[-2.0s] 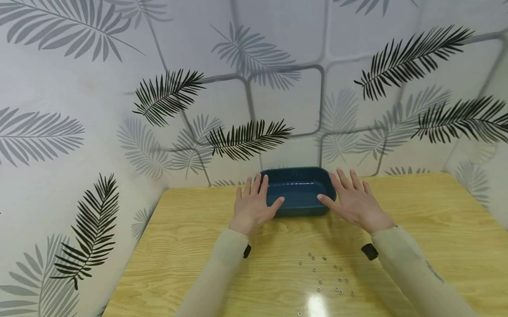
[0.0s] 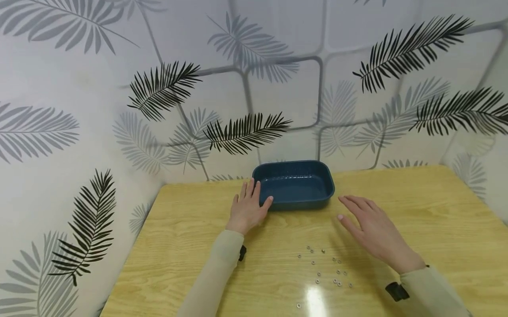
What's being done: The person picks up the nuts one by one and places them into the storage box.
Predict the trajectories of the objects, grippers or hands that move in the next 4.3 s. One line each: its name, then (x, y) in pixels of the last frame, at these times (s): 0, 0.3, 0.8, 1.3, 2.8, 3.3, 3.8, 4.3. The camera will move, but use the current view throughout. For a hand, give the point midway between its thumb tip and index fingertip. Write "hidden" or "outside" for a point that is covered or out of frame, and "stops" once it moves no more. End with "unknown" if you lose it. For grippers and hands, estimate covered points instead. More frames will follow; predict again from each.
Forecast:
right hand: (333, 203) (331, 208) (326, 218) (309, 253) (296, 299) (296, 297) (296, 295) (300, 285)

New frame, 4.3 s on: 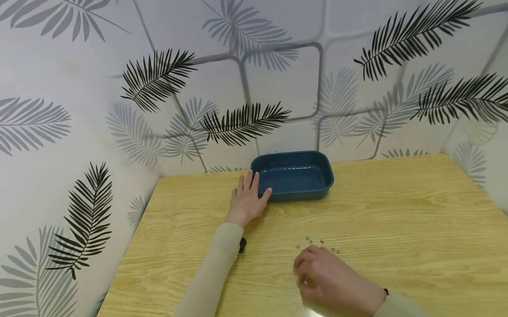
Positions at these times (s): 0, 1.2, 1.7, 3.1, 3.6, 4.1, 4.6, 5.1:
small silver nut: hidden (313, 243) (316, 230) (319, 190) (317, 184) (313, 180) (306, 177) (301, 178)
right hand: (299, 276) (310, 240) (314, 227) (316, 188) (314, 183) (310, 178) (303, 176) (299, 177)

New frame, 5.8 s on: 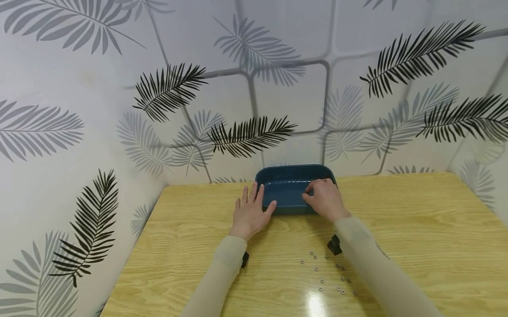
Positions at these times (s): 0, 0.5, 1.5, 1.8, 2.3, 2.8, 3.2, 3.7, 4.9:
right hand: (302, 192) (302, 189) (307, 194) (307, 196) (308, 202) (306, 210) (303, 216) (303, 223) (297, 246)

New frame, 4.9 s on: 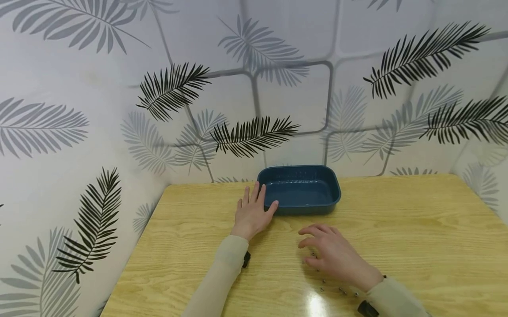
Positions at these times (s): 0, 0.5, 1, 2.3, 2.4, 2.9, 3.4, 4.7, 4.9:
small silver nut: (303, 262) (303, 262) (303, 262) (302, 261) (302, 261) (302, 260) (303, 252) (313, 224) (313, 220)
right hand: (299, 246) (300, 252) (300, 254) (300, 255) (300, 254) (301, 254) (303, 246) (310, 221) (310, 216)

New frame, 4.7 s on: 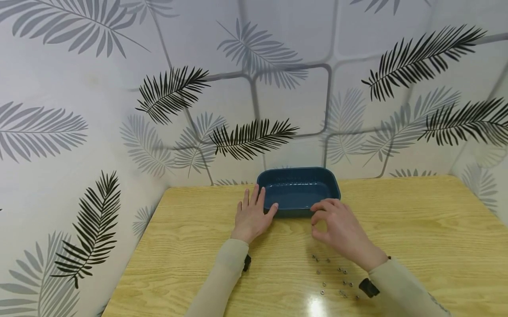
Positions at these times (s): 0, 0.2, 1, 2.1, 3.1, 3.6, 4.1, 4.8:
small silver nut: (313, 226) (313, 222) (313, 202) (306, 195) (304, 199) stops
right hand: (309, 223) (310, 218) (310, 201) (304, 193) (302, 193) (307, 196) (313, 203) (322, 220)

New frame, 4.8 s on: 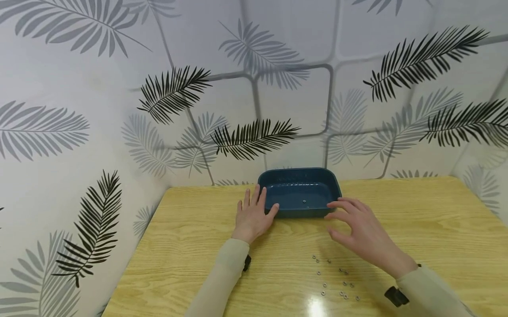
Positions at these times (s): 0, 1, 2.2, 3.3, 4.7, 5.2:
small silver nut: (345, 297) (345, 297) (345, 297) (345, 294) (340, 274) (333, 260)
right hand: (323, 220) (333, 246) (337, 286) (336, 283) (334, 265) (328, 254)

